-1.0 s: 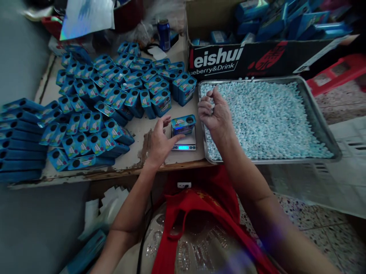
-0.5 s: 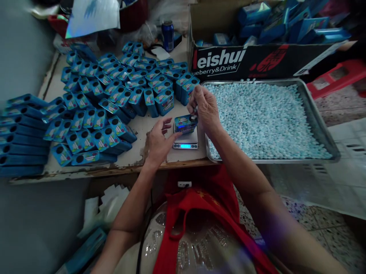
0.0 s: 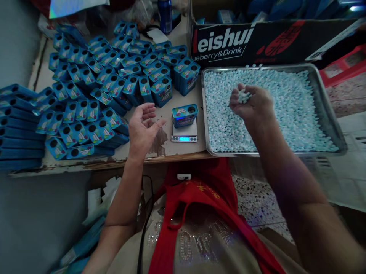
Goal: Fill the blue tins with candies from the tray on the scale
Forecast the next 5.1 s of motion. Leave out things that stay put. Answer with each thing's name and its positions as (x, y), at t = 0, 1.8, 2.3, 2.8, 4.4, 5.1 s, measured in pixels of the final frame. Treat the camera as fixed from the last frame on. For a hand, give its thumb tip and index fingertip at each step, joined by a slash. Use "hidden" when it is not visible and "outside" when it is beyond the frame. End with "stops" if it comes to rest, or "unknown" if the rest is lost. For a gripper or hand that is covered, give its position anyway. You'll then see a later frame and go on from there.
blue candy tin: (163, 91) (158, 97) (161, 95) (182, 117) (186, 119) (186, 119)
right hand: (232, 84)/(240, 87) (165, 102)/(166, 101) (167, 95)/(166, 94) (192, 116)/(190, 116) (200, 110)/(193, 118) (202, 105)/(194, 111)

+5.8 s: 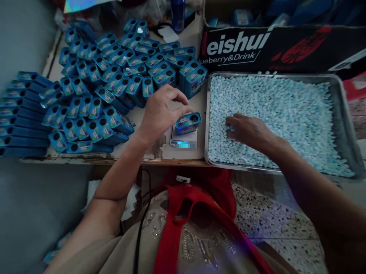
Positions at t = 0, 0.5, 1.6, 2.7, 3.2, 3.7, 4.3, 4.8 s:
blue candy tin: (188, 123) (188, 123) (61, 61) hidden hidden (24, 73) stops
blue candy tin: (148, 88) (148, 88) (145, 100) (177, 116) (186, 124) stops
left hand: (188, 107)/(187, 107) (181, 120)/(176, 110) (77, 71)/(65, 51) unknown
right hand: (231, 132)/(226, 129) (237, 128)/(231, 124) (160, 101)/(152, 94) (183, 119)/(186, 120) (235, 124)/(243, 119) (244, 125)/(244, 121) (234, 118)/(237, 119) (199, 122)/(193, 122)

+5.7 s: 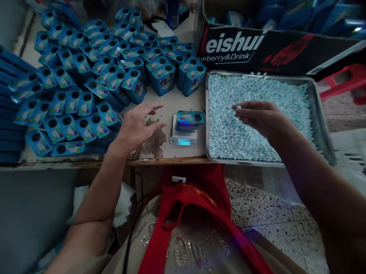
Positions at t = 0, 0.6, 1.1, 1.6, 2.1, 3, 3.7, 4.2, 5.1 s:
left hand: (166, 123)/(164, 107) (190, 126)/(183, 98) (181, 124)/(175, 100) (176, 126)/(174, 106) (179, 120)/(173, 105) (188, 115)/(187, 111) (173, 118)/(173, 107) (180, 113)/(179, 104) (191, 125)/(195, 112)
right hand: (231, 115)/(234, 110) (205, 116)/(199, 116) (200, 119)/(196, 115) (203, 118)/(194, 123) (246, 117)/(251, 106) (216, 124)/(215, 121) (198, 116)/(192, 114) (224, 136)/(220, 127) (209, 113)/(203, 115)

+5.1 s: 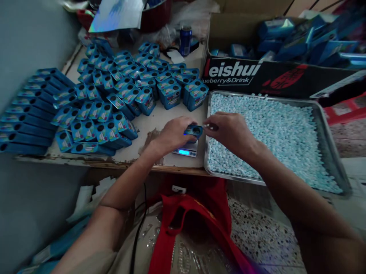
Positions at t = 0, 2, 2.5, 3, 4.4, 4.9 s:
blue candy tin: (194, 132) hidden (67, 69) stops
blue candy tin: hidden (194, 135) (192, 133) (192, 133) (234, 122) (195, 128)
right hand: (211, 127)/(206, 128) (201, 135)/(205, 136) (243, 141)/(240, 135) (244, 130)/(247, 136) (299, 79)/(272, 95) unknown

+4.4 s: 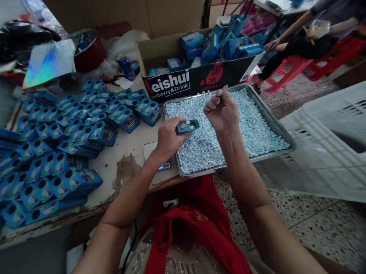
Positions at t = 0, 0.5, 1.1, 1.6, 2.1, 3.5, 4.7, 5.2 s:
blue candy tin: (187, 127) (156, 146) (154, 151) stops
left hand: (189, 134)/(188, 122) (162, 149)/(156, 138) (155, 155)/(146, 140) (138, 149)/(133, 142) (145, 154)/(137, 144) (142, 147)/(133, 138) (131, 159)/(125, 148) (140, 157)/(135, 145)

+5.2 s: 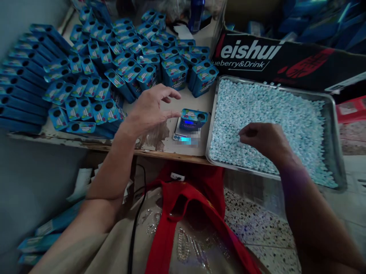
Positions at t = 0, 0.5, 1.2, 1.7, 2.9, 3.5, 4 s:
left hand: (181, 116)/(181, 101) (183, 115)/(183, 103) (178, 112)/(178, 102) (182, 110)/(180, 102) (173, 114)/(174, 103) (175, 131)/(173, 129) (175, 128)/(175, 127)
right hand: (241, 137)/(238, 137) (233, 141)/(229, 141) (204, 117)/(202, 118) (229, 131)/(227, 122) (198, 116)/(200, 117) (213, 109)/(211, 109) (231, 118)/(233, 121)

